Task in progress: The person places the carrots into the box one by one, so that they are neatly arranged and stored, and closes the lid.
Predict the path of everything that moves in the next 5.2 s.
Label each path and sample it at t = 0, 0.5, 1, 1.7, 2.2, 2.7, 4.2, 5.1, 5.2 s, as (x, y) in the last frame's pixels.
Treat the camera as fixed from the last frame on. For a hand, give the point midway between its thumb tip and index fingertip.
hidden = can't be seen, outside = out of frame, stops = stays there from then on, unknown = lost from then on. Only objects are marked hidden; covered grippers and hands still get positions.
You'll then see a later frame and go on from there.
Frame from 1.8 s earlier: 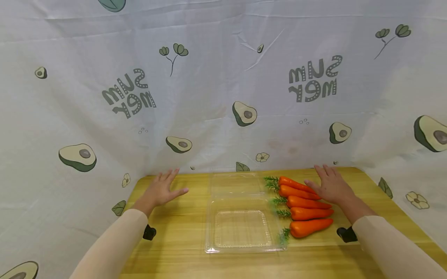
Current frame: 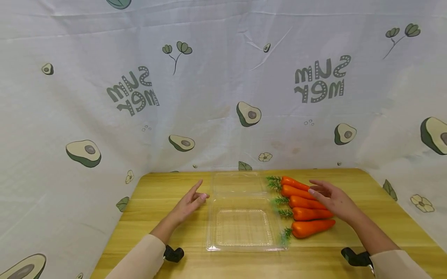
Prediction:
orange carrot with green leaves: (309, 229) (309, 229) (309, 229) (309, 229) (307, 228) (306, 228) (318, 217) (310, 212) (308, 212)
left hand: (211, 188) (214, 190) (217, 194) (221, 195) stops
right hand: (319, 188) (319, 195) (315, 208) (312, 228) (312, 231) (312, 232) (326, 219) (320, 214) (318, 214)

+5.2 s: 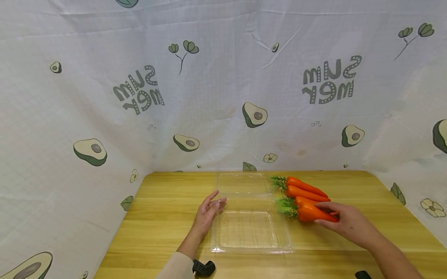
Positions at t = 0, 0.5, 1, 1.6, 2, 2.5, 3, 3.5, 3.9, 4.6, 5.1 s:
orange carrot with green leaves: (314, 215) (300, 213) (287, 215) (272, 222) (262, 228) (252, 233) (248, 239) (249, 241) stops
right hand: (324, 217) (309, 219) (295, 220) (280, 225) (271, 233) (260, 238) (256, 243) (257, 246) (257, 247) (281, 224) (299, 217)

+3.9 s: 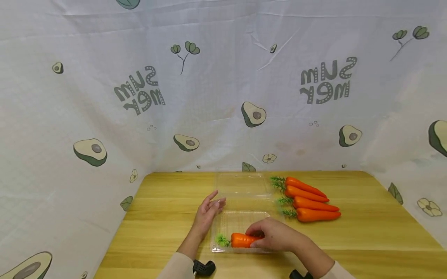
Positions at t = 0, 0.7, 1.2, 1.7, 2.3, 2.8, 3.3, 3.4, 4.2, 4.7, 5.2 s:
orange carrot with green leaves: (314, 215) (314, 215) (314, 215) (314, 215) (314, 215) (312, 214) (313, 212) (312, 212) (320, 204) (317, 200) (310, 202)
right hand: (256, 246) (279, 223) (298, 215) (311, 214) (326, 213) (327, 214) (326, 218) (326, 218) (335, 210) (331, 207) (321, 209)

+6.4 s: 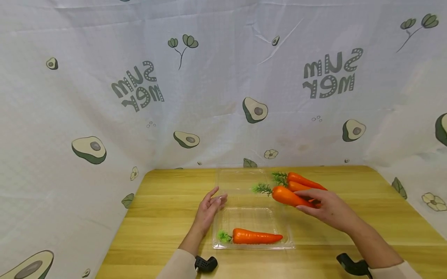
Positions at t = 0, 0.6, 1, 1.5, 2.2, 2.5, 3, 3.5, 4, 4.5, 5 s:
orange carrot with green leaves: (290, 198) (277, 201) (269, 203) (261, 209) (255, 217) (253, 219) (252, 224) stops
right hand: (305, 204) (292, 207) (283, 209) (276, 214) (268, 221) (267, 222) (264, 227) (263, 229) (263, 229) (263, 227) (278, 208)

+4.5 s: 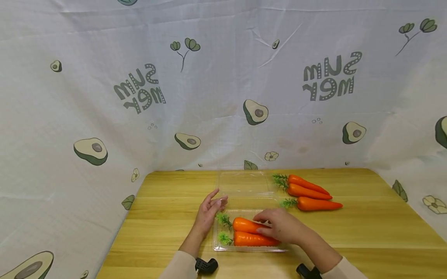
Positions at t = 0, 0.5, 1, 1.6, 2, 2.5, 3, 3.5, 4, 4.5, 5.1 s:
orange carrot with green leaves: (315, 204) (315, 204) (315, 204) (315, 204) (312, 203) (314, 201) (314, 201) (314, 201) (315, 196) (316, 195) (296, 197)
right hand: (263, 229) (279, 210) (303, 198) (320, 198) (324, 201) (323, 206) (326, 207) (327, 206) (329, 202) (330, 201) (311, 204)

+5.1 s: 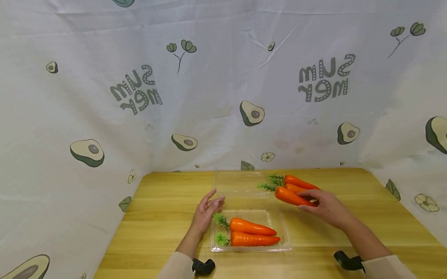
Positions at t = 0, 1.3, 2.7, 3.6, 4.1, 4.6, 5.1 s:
orange carrot with green leaves: (291, 197) (255, 207) (247, 211) stops
right hand: (306, 204) (270, 213) (259, 216) (264, 210) (278, 199) (290, 194) (307, 185)

